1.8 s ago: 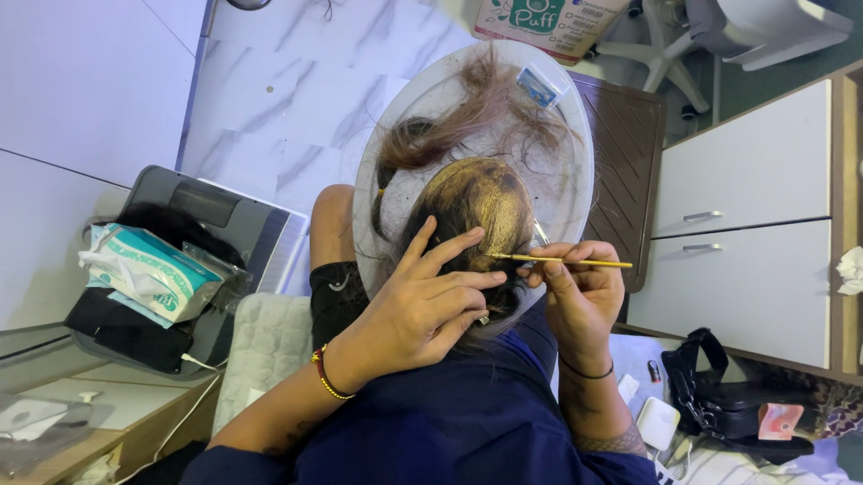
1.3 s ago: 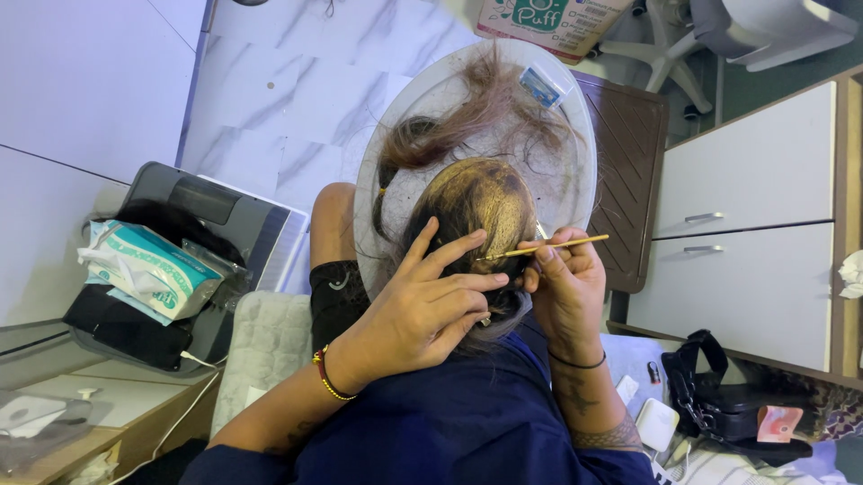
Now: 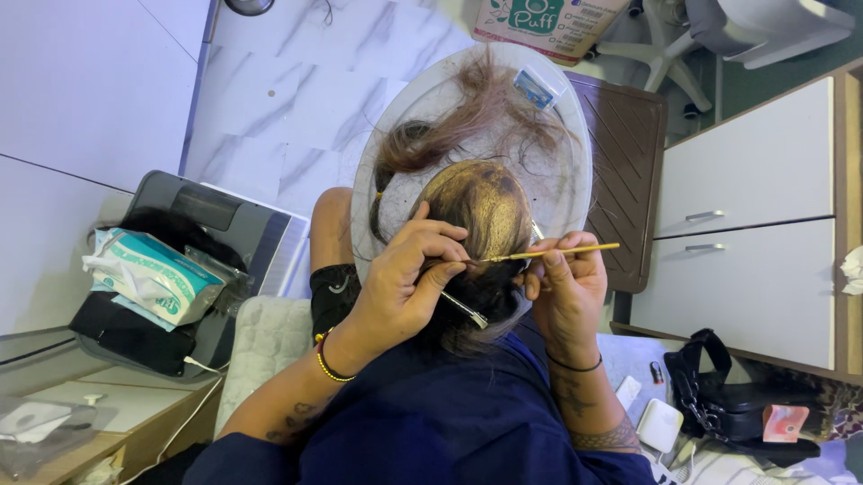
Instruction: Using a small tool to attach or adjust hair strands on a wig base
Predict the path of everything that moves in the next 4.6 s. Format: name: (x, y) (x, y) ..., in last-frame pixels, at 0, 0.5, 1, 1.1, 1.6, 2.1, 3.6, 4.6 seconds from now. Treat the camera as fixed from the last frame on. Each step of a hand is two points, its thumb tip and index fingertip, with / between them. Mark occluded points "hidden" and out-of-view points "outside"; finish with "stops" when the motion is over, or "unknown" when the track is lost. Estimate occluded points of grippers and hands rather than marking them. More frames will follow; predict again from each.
gold ventilating needle: (550, 252) (556, 257) (574, 233) (575, 231) (579, 257) (559, 263) (545, 252) (552, 259)
left hand: (462, 261)/(458, 262) (462, 256)/(458, 257) (470, 267)/(463, 267) (482, 285)/(473, 283) (485, 308)/(476, 307) (482, 307)/(475, 306) (461, 265)/(456, 264) (462, 263)/(458, 267)
right hand: (551, 250)/(567, 245) (559, 254)/(575, 250) (575, 229)/(588, 228) (576, 227)/(588, 226) (581, 251)/(591, 249) (557, 265)/(578, 258) (541, 252)/(556, 243) (551, 259)/(571, 252)

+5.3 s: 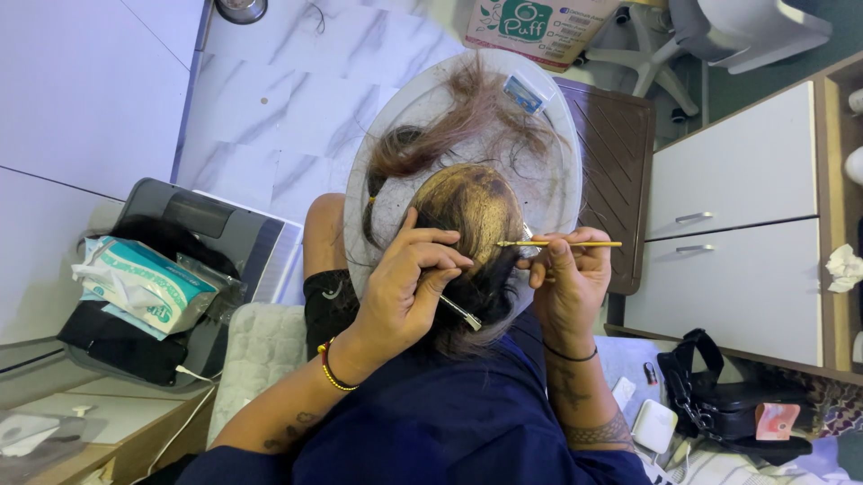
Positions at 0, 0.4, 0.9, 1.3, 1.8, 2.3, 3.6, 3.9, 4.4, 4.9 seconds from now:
gold ventilating needle: (560, 244) (572, 228) (549, 264) (548, 262) (539, 252) (535, 253) (540, 263) (551, 270) (563, 242) (586, 223)
left hand: (459, 267)/(456, 269) (471, 297)/(468, 296) (478, 310)/(471, 309) (477, 309)/(470, 308) (474, 309)/(467, 308) (461, 280)/(452, 278) (458, 266)/(455, 269) (459, 264)/(456, 266) (467, 276)/(461, 280) (476, 305)/(468, 304)
right hand: (560, 242)/(574, 241) (575, 226)/(586, 227) (549, 265)/(564, 255) (548, 264)/(567, 256) (541, 254)/(552, 246) (534, 253)/(546, 243) (540, 262)/(557, 255) (555, 262)/(564, 261) (567, 237)/(578, 237) (592, 221)/(599, 223)

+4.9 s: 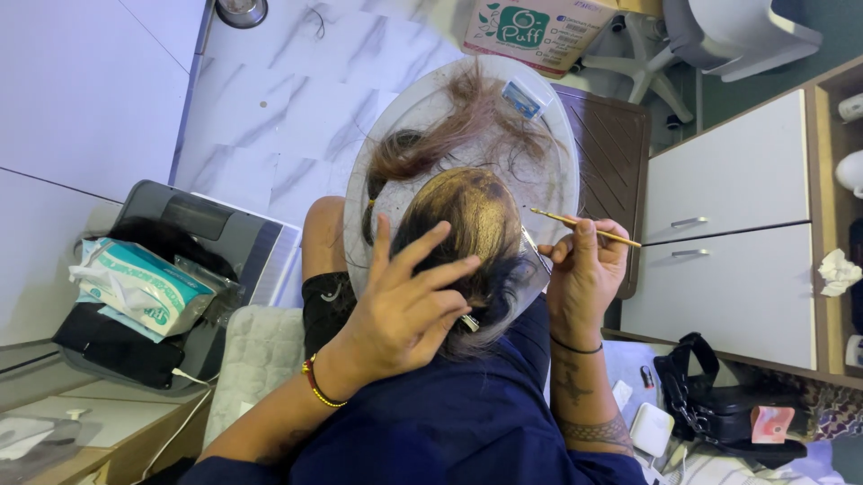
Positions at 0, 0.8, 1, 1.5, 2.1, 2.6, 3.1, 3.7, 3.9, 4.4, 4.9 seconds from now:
gold ventilating needle: (584, 226) (549, 267) (550, 268) (537, 258) (537, 258) (538, 258) (549, 259) (555, 263) (559, 252) (579, 220) (553, 271)
left hand: (476, 306)/(468, 305) (482, 315)/(476, 315) (480, 314)/(474, 314) (479, 321)/(473, 320) (460, 266)/(452, 265) (445, 263)/(445, 266) (461, 262)/(458, 264) (464, 266)/(461, 269) (468, 273)/(465, 275) (470, 290)/(463, 289) (482, 316)/(473, 314)
right hand: (590, 225)/(596, 227) (552, 267)/(569, 262) (548, 269)/(568, 264) (539, 257)/(552, 249) (536, 258)/(548, 249) (535, 259)/(549, 249) (552, 258)/(562, 253) (558, 260)/(572, 258) (562, 250)/(576, 248) (584, 219)/(591, 221) (553, 273)/(572, 264)

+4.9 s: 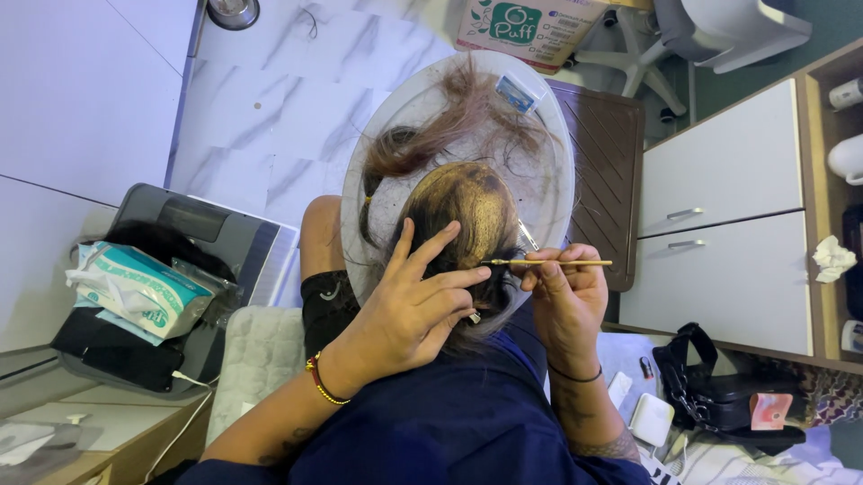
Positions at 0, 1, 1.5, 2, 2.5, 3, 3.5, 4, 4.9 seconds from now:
gold ventilating needle: (550, 263) (531, 251) (534, 252) (533, 252) (542, 257) (553, 256) (559, 233) (567, 187) (547, 261)
left hand: (480, 307)/(472, 306) (477, 306)/(468, 304) (465, 265)/(455, 264) (449, 258)/(446, 260) (467, 261)/(463, 265) (471, 263)/(468, 266) (474, 266)/(469, 268) (488, 294)/(479, 295) (484, 305)/(477, 307)
right hand: (550, 265)/(568, 255) (536, 250)/(542, 242) (531, 253)/(544, 244) (533, 253)/(545, 243) (542, 257)/(556, 250) (556, 254)/(570, 254) (560, 230)/(573, 230) (569, 185)/(577, 187) (548, 263)/(567, 256)

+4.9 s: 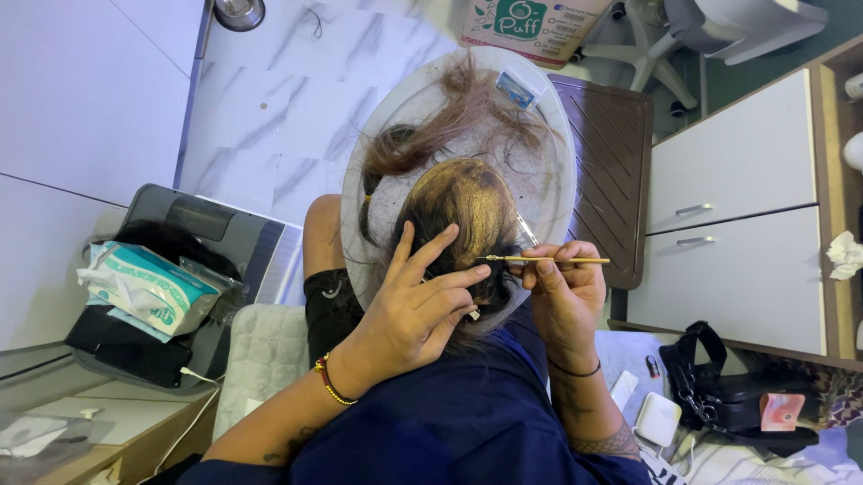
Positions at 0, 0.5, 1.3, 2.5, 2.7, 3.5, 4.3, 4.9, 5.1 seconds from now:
gold ventilating needle: (546, 259) (535, 251) (534, 249) (558, 237) (572, 222) (545, 253) (528, 239) stops
left hand: (479, 303)/(472, 305) (479, 303)/(472, 305) (448, 257)/(445, 262) (463, 257)/(458, 264) (465, 259)/(459, 263) (474, 299)/(470, 300) (471, 299)/(466, 302) (433, 257)/(434, 259) (430, 253)/(429, 258)
right hand: (547, 261)/(566, 254) (535, 249)/(547, 242) (534, 250)/(549, 242) (561, 232)/(573, 233) (568, 216)/(580, 219) (545, 256)/(564, 247) (529, 238)/(541, 231) stops

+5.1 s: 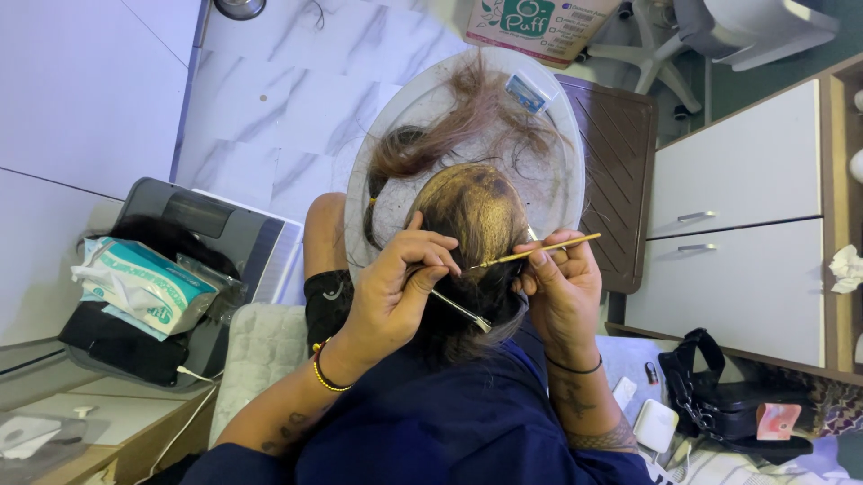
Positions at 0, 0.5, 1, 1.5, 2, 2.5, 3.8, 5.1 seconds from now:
gold ventilating needle: (539, 251) (551, 254) (557, 263) (564, 229) (631, 227) (552, 303) (532, 319) (526, 369)
left hand: (443, 265)/(441, 270) (457, 266)/(454, 268) (461, 263)/(457, 268) (463, 269)/(459, 271) (391, 248)/(387, 247) (482, 327)/(481, 326) (471, 337)/(474, 333) (480, 343)/(476, 346)
right hand: (537, 252)/(553, 240) (549, 253)/(565, 246) (558, 258)/(570, 256) (565, 226)/(580, 225) (675, 221)/(640, 224) (515, 328)/(508, 300) (497, 338)/(495, 332) (495, 363)/(490, 338)

